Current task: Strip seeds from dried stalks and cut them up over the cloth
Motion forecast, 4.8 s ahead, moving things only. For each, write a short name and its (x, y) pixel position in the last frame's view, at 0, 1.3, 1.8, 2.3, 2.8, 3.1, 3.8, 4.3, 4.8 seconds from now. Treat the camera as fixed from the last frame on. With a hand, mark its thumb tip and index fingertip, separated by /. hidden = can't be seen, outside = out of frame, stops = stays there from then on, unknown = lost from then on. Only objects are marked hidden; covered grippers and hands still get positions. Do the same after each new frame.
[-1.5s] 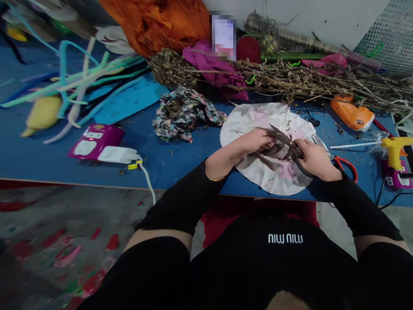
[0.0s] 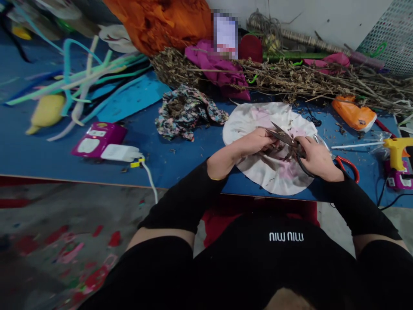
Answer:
left hand: (282, 141)/(277, 147) (279, 143)/(273, 146) (280, 144)/(279, 145) (278, 143)/(276, 146) (280, 140)/(277, 145) (279, 142)/(276, 146) (279, 144)/(274, 147) (276, 137)/(278, 138) (281, 144)/(278, 147)

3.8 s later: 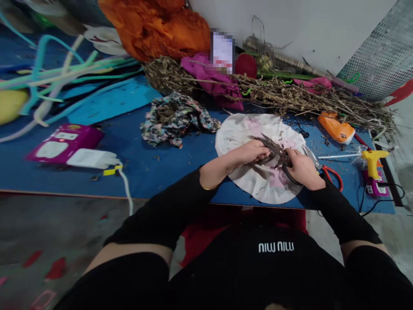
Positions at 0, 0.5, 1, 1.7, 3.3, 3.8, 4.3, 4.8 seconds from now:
left hand: (270, 154)/(265, 156) (267, 147)/(269, 148) (271, 154)/(268, 157) (273, 152)/(267, 158) (270, 155)/(269, 154) (266, 144)/(267, 151) (266, 148)/(264, 155) (266, 150)/(266, 157)

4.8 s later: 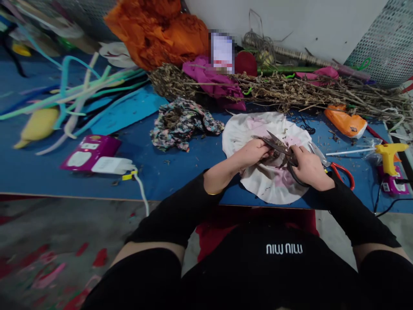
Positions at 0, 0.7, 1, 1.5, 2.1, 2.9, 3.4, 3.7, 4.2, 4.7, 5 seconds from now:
left hand: (271, 149)/(270, 156) (271, 150)/(270, 155) (273, 148)/(271, 154) (273, 146)/(270, 149) (276, 149)/(269, 154) (273, 149)/(273, 151) (272, 149)/(269, 152) (270, 150)/(270, 154) (270, 153)/(268, 156) (268, 144)/(267, 148) (271, 146)/(271, 149)

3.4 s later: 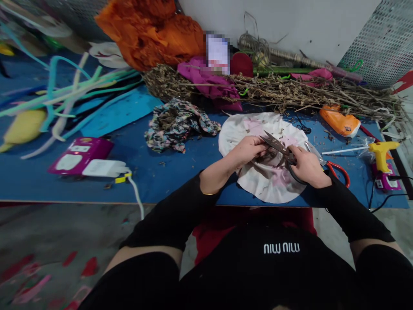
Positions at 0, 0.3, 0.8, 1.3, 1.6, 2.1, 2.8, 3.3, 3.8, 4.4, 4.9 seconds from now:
left hand: (269, 149)/(267, 152) (267, 149)/(267, 154) (267, 153)/(265, 156) (265, 144)/(264, 147) (269, 146)/(268, 149) (269, 148)/(269, 151) (271, 149)/(270, 154) (270, 150)/(264, 155) (268, 153)/(264, 156) (269, 150)/(263, 155) (266, 146)/(268, 142)

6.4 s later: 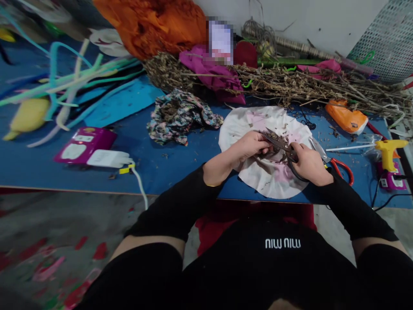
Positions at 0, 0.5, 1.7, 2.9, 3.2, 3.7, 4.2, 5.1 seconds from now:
left hand: (273, 147)/(271, 151) (274, 145)/(271, 150) (272, 142)/(273, 147) (273, 145)/(269, 151) (271, 137)/(272, 142) (274, 143)/(272, 148) stops

